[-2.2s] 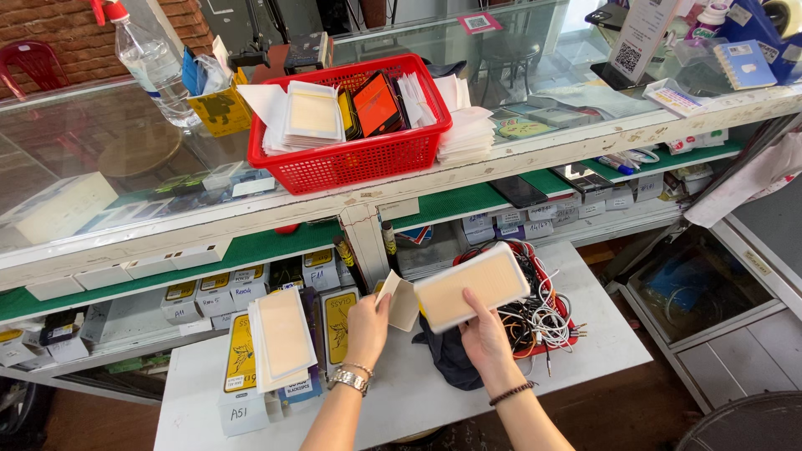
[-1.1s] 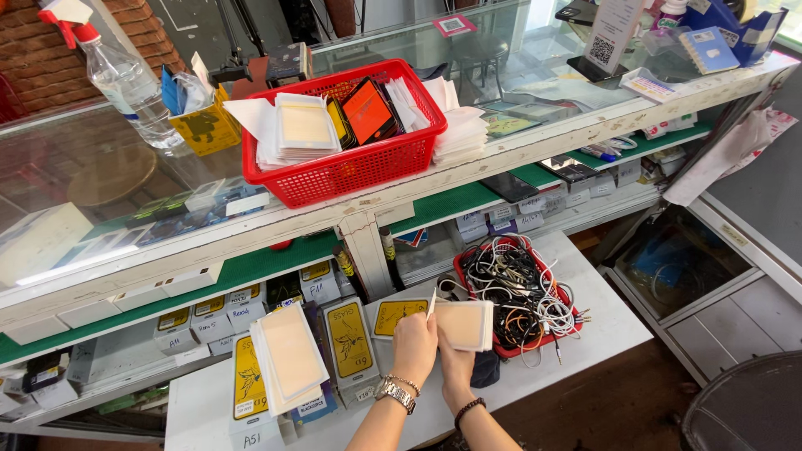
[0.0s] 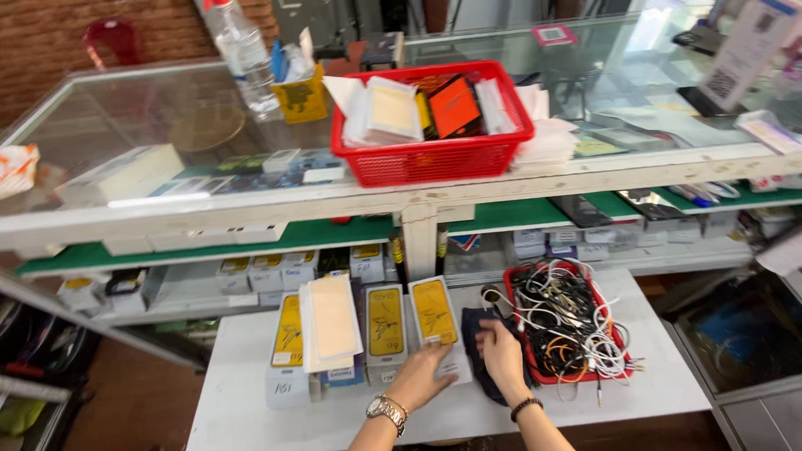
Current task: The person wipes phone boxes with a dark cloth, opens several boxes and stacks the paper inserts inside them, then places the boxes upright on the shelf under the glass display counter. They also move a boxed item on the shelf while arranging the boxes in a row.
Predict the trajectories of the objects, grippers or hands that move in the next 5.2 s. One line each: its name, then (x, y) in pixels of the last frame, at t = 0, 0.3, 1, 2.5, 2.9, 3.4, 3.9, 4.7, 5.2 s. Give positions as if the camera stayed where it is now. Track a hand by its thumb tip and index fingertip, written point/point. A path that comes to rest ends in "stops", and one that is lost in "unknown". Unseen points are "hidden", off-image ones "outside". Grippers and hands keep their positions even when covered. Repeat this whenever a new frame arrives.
thick stack of beige inserts in white sleeves: (332, 318) (338, 316) (340, 310) (426, 319) (430, 317) (424, 286) (410, 298) (374, 285) (320, 299)
left hand: (451, 366)/(446, 342) (329, 315)/(312, 309) (341, 315)/(325, 311) (406, 311)/(413, 307) (398, 307)/(409, 304) (389, 286)/(392, 281) (379, 283)/(393, 281) (359, 280)/(358, 277) (314, 312)/(314, 295)
right hand: (486, 330)/(478, 318) (379, 306)/(375, 303) (357, 314)/(369, 303) (457, 314)/(453, 302) (465, 314)/(459, 304) (470, 280)/(463, 272) (445, 285)/(434, 282) (379, 285)/(378, 267) (329, 314)/(335, 274)

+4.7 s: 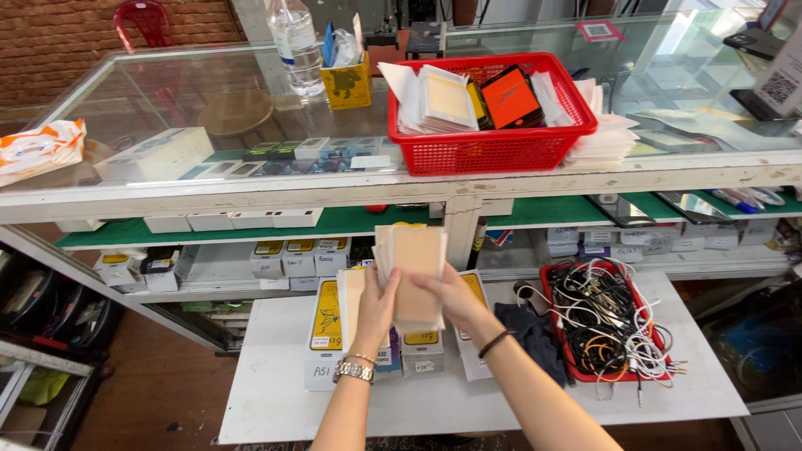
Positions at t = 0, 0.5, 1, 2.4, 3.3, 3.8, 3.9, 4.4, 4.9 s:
yellow and white screen protector box: (476, 328) (476, 328) (476, 328) (481, 287) (478, 285) (472, 309) stops
thick stack of beige inserts in white sleeves: (412, 276) (364, 289) (372, 280) (482, 346) hidden hidden hidden hidden hidden
thin stack of beige inserts in white sleeves: (352, 304) (352, 304) (352, 304) (352, 304) (352, 304) (352, 304) (361, 301) (365, 295) (371, 279)
left hand: (393, 271)/(389, 268) (347, 300)/(346, 283) (369, 289)/(350, 269) (475, 301)/(474, 296) (470, 302)/(471, 299) (457, 349)/(452, 331) (390, 308)/(380, 296) (375, 294)/(373, 286) (388, 296)/(384, 279)
right hand: (413, 277)/(411, 259) (364, 302)/(370, 263) (373, 298)/(379, 270) (484, 353)/(500, 322) (465, 356)/(468, 319) (485, 293)/(476, 295) (447, 294)/(433, 297) (393, 299)/(399, 283) (397, 294)/(403, 278)

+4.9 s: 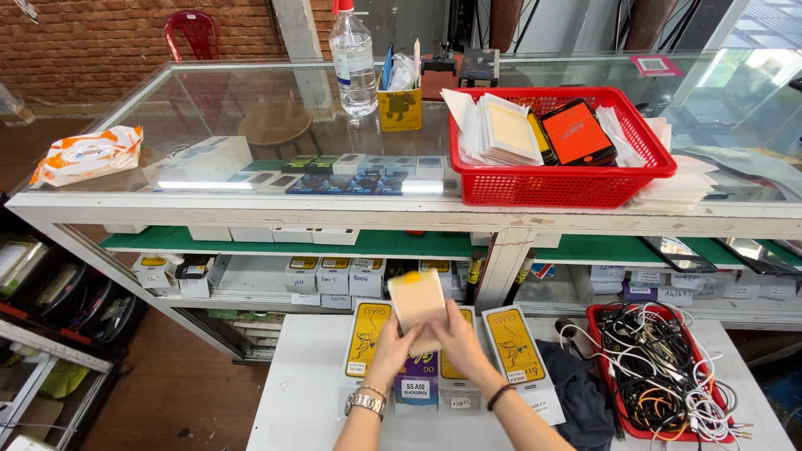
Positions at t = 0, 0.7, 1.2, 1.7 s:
thin stack of beige inserts in white sleeves: (420, 308) (467, 326) (488, 322) (474, 331)
left hand: (421, 321)/(416, 302) (442, 323)/(452, 319) (440, 319)/(448, 315) (427, 316)/(439, 314)
right hand: (430, 320)/(436, 302) (480, 332)/(481, 319) (510, 322)/(502, 313) (486, 330)/(478, 324)

